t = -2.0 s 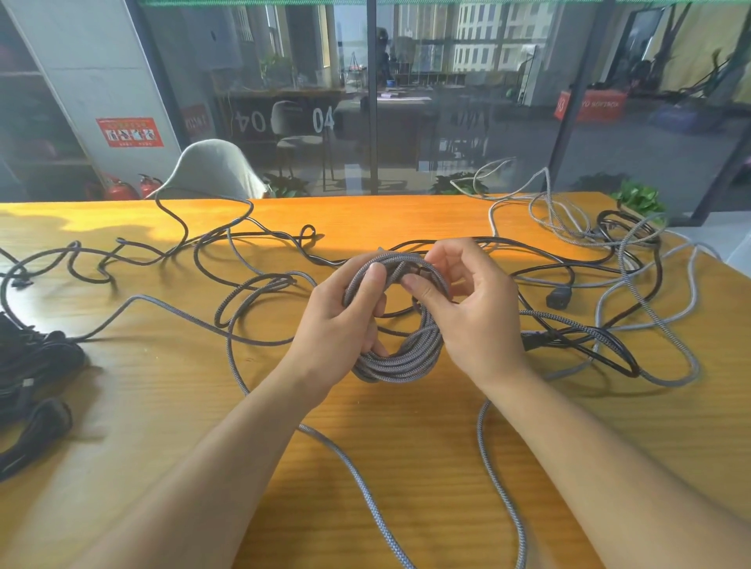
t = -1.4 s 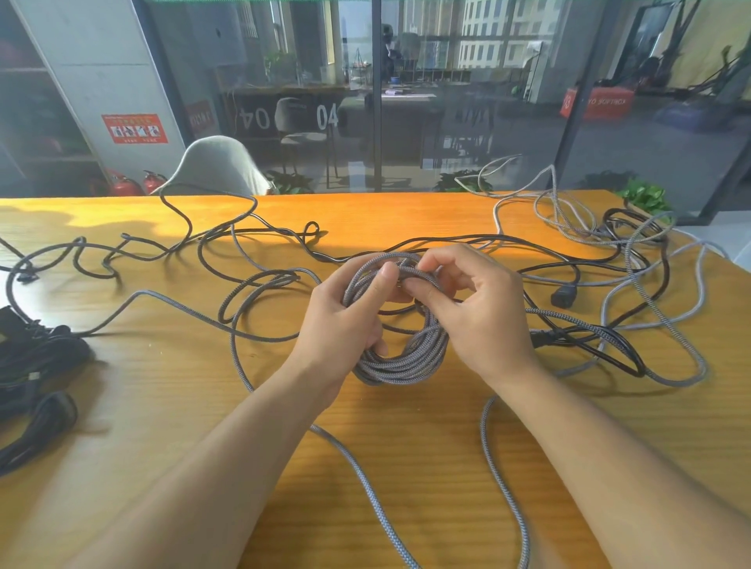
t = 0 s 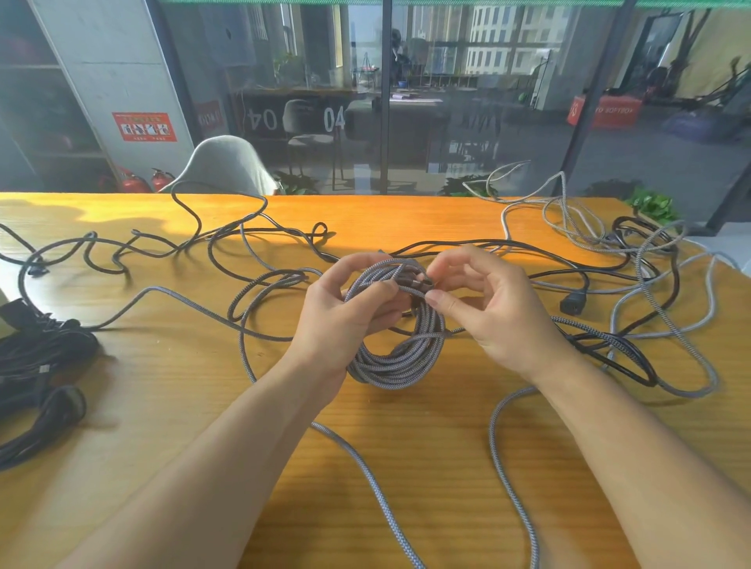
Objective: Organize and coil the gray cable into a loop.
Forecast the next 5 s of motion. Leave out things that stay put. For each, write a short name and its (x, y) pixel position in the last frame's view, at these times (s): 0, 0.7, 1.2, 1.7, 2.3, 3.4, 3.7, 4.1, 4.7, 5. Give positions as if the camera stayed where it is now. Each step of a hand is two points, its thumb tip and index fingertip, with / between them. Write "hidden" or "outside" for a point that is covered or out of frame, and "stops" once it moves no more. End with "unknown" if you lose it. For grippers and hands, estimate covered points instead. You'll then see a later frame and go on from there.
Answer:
coiled gray braided USB cable: (393, 325) (394, 313) (389, 321) (398, 317) (411, 325) (362, 294) (374, 286) (375, 286) (382, 293) (397, 311)
left hand: (394, 285)/(393, 264) (390, 268)/(389, 255) (389, 258)/(394, 255) (387, 256)/(400, 255) (388, 252)/(425, 252) (334, 231)/(361, 232) (330, 220)/(362, 220) (333, 224)/(365, 224) (339, 233)/(369, 234) (362, 243)/(392, 249)
right hand: (428, 294)/(426, 275) (444, 269)/(435, 264) (428, 282)/(415, 269) (415, 288)/(416, 247) (432, 269)/(413, 238) (457, 290)/(447, 295) (442, 277)/(433, 268) (432, 275)/(417, 269) (438, 284)/(406, 272) (441, 282)/(403, 289)

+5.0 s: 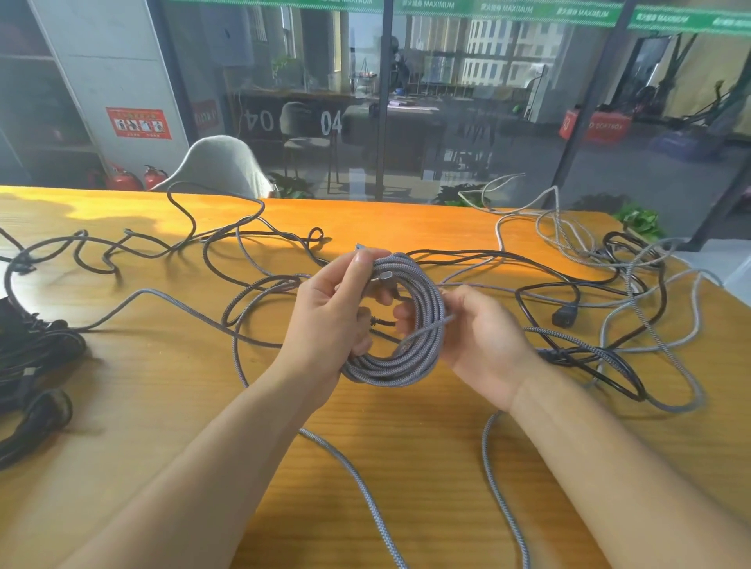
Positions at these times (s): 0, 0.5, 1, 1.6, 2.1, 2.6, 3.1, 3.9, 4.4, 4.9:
coiled gray braided USB cable: (393, 321) (401, 331) (394, 325) (382, 325) (371, 310) (362, 306) (375, 315) (419, 306) (414, 317) (407, 315)
left hand: (360, 253)/(390, 259) (374, 261)/(403, 263) (368, 258)/(394, 265) (360, 257)/(384, 262) (353, 239)/(367, 281) (324, 241)/(345, 261) (348, 243)/(377, 254) (362, 265)/(396, 261) (374, 270)/(414, 298) (402, 305)/(406, 292)
right hand: (437, 293)/(399, 299) (432, 297)/(402, 303) (429, 289)/(411, 291) (397, 300)/(396, 295) (450, 259)/(436, 264) (430, 283)/(432, 288) (433, 287)/(418, 283) (443, 267)/(459, 234) (433, 271)/(455, 231) (432, 268)/(442, 234)

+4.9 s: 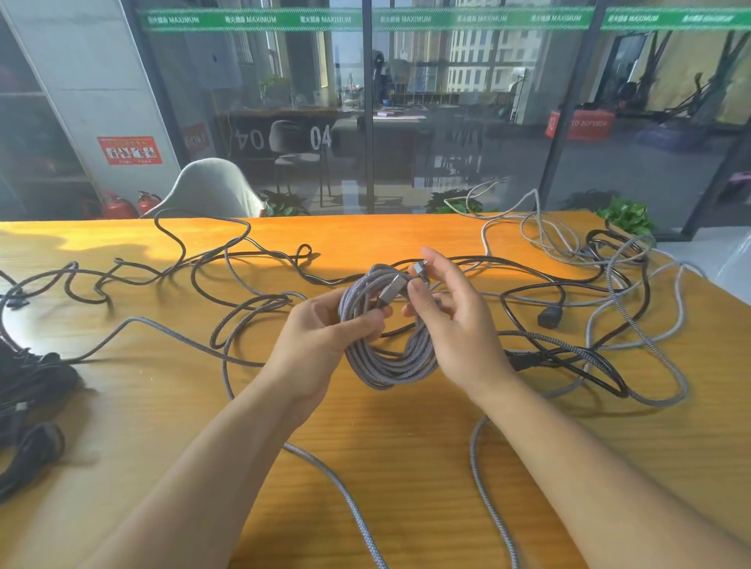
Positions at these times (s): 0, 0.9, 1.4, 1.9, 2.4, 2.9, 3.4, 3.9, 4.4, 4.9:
coiled gray braided USB cable: (390, 327) (377, 333) (384, 340) (382, 348) (381, 349) (379, 347) (383, 336) (396, 341) (378, 341) (363, 331)
left hand: (383, 317)/(387, 305) (375, 298)/(361, 288) (388, 317)/(372, 293) (392, 326)/(371, 299) (388, 322)/(374, 300) (379, 312)/(376, 299) (371, 296)/(384, 290) (360, 296)/(386, 296) (367, 290)/(378, 289) (348, 279)/(360, 278)
right hand: (410, 280)/(420, 245) (394, 300)/(394, 248) (408, 290)/(410, 280) (411, 295)/(415, 286) (410, 294)/(412, 292) (392, 311)/(392, 276) (405, 305)/(388, 289) (394, 326)/(398, 291) (384, 302)/(376, 289) (410, 296)/(384, 318)

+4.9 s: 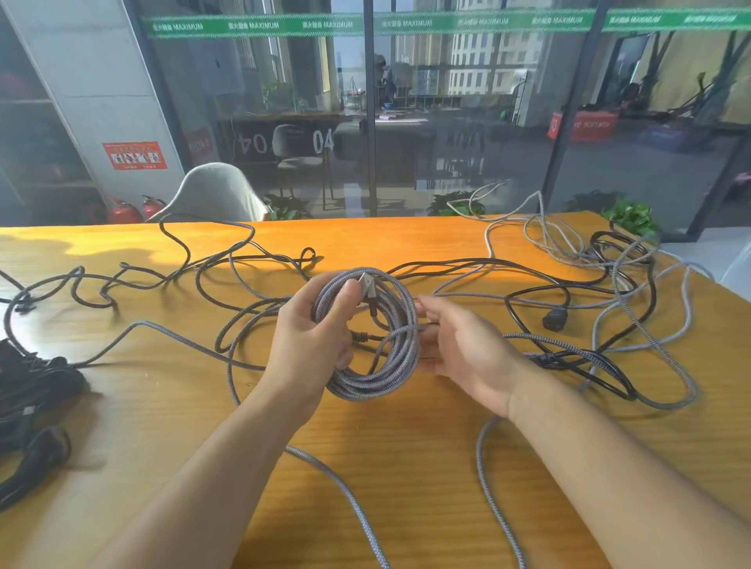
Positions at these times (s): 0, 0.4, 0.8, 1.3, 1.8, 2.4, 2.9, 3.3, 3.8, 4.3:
coiled gray braided USB cable: (367, 334) (386, 331) (388, 332) (369, 326) (362, 331) (370, 336) (388, 362) (395, 357) (403, 351) (368, 330)
left hand: (352, 283)/(364, 282) (382, 293)/(390, 282) (369, 281)/(395, 271) (352, 267)/(372, 281) (353, 275)/(365, 280) (355, 273)/(368, 292) (402, 311)/(401, 296) (380, 286)/(396, 290) (406, 298)/(418, 282) (352, 269)/(371, 286)
right hand: (415, 299)/(389, 322) (395, 306)/(388, 296) (388, 309)/(384, 290) (413, 315)/(382, 308) (454, 302)/(435, 301) (491, 266)/(466, 281) (401, 290)/(409, 296) (403, 282)/(407, 304) (416, 272)/(425, 304) (480, 277)/(459, 288)

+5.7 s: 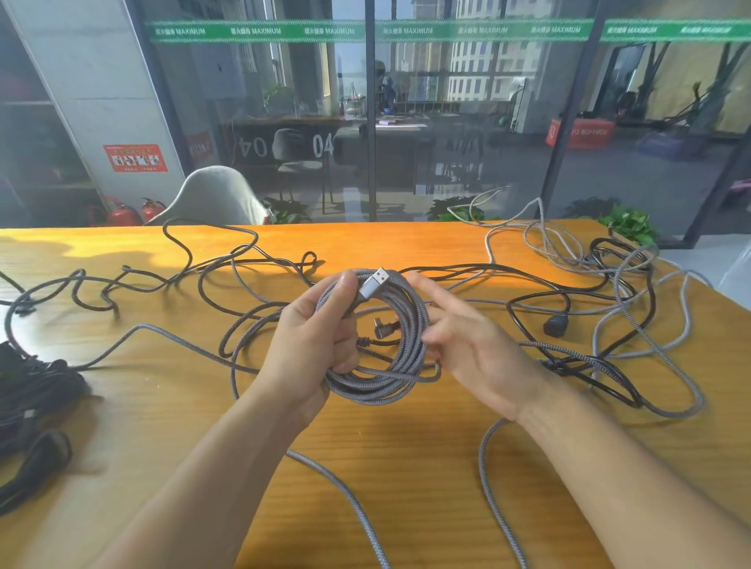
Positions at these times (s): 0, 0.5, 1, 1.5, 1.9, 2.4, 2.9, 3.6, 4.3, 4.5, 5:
coiled gray braided USB cable: (373, 338) (380, 338) (375, 326) (380, 341) (378, 343) (379, 346) (377, 348) (380, 349) (376, 350) (376, 349) (378, 355)
left hand: (356, 276)/(373, 293) (362, 279)/(378, 292) (352, 271)/(369, 289) (364, 283)/(383, 295) (369, 292)/(384, 293) (367, 298)/(390, 290) (371, 290)/(388, 289) (374, 305)/(397, 294) (368, 301)/(391, 297) (369, 301)/(389, 297) (379, 309)/(395, 296)
right hand: (414, 333)/(396, 278) (386, 313)/(417, 294) (455, 268)/(454, 276) (435, 280)/(450, 271) (426, 288)/(430, 263) (423, 300)/(415, 274) (422, 300)/(412, 277) (425, 306)/(409, 282) (422, 308)/(403, 288) (421, 306)/(402, 285) (424, 309)/(397, 289)

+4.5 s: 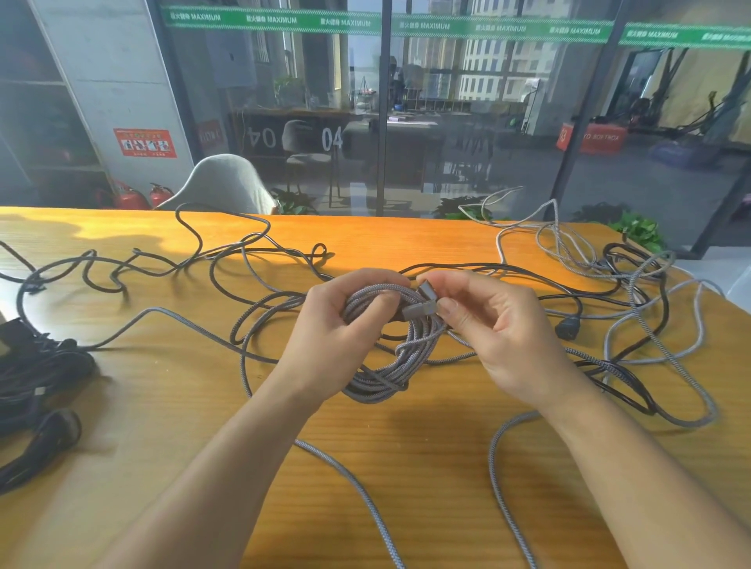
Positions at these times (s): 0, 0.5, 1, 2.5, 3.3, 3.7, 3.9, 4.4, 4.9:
coiled gray braided USB cable: (391, 343) (392, 349) (391, 356) (396, 348) (392, 349) (382, 345) (378, 338) (373, 331) (382, 342)
left hand: (386, 294)/(406, 291) (397, 302)/(412, 290) (393, 300)/(412, 299) (390, 287)/(399, 290) (396, 294)/(395, 302) (385, 292)/(381, 302) (373, 282)/(369, 298) (362, 275)/(359, 296) (379, 305)/(376, 304)
right hand: (438, 302)/(420, 280) (440, 305)/(414, 284) (434, 315)/(407, 294) (436, 304)/(420, 283) (436, 309)/(426, 290) (434, 304)/(431, 285) (449, 284)/(434, 271) (473, 268)/(456, 270) (441, 293)/(434, 254)

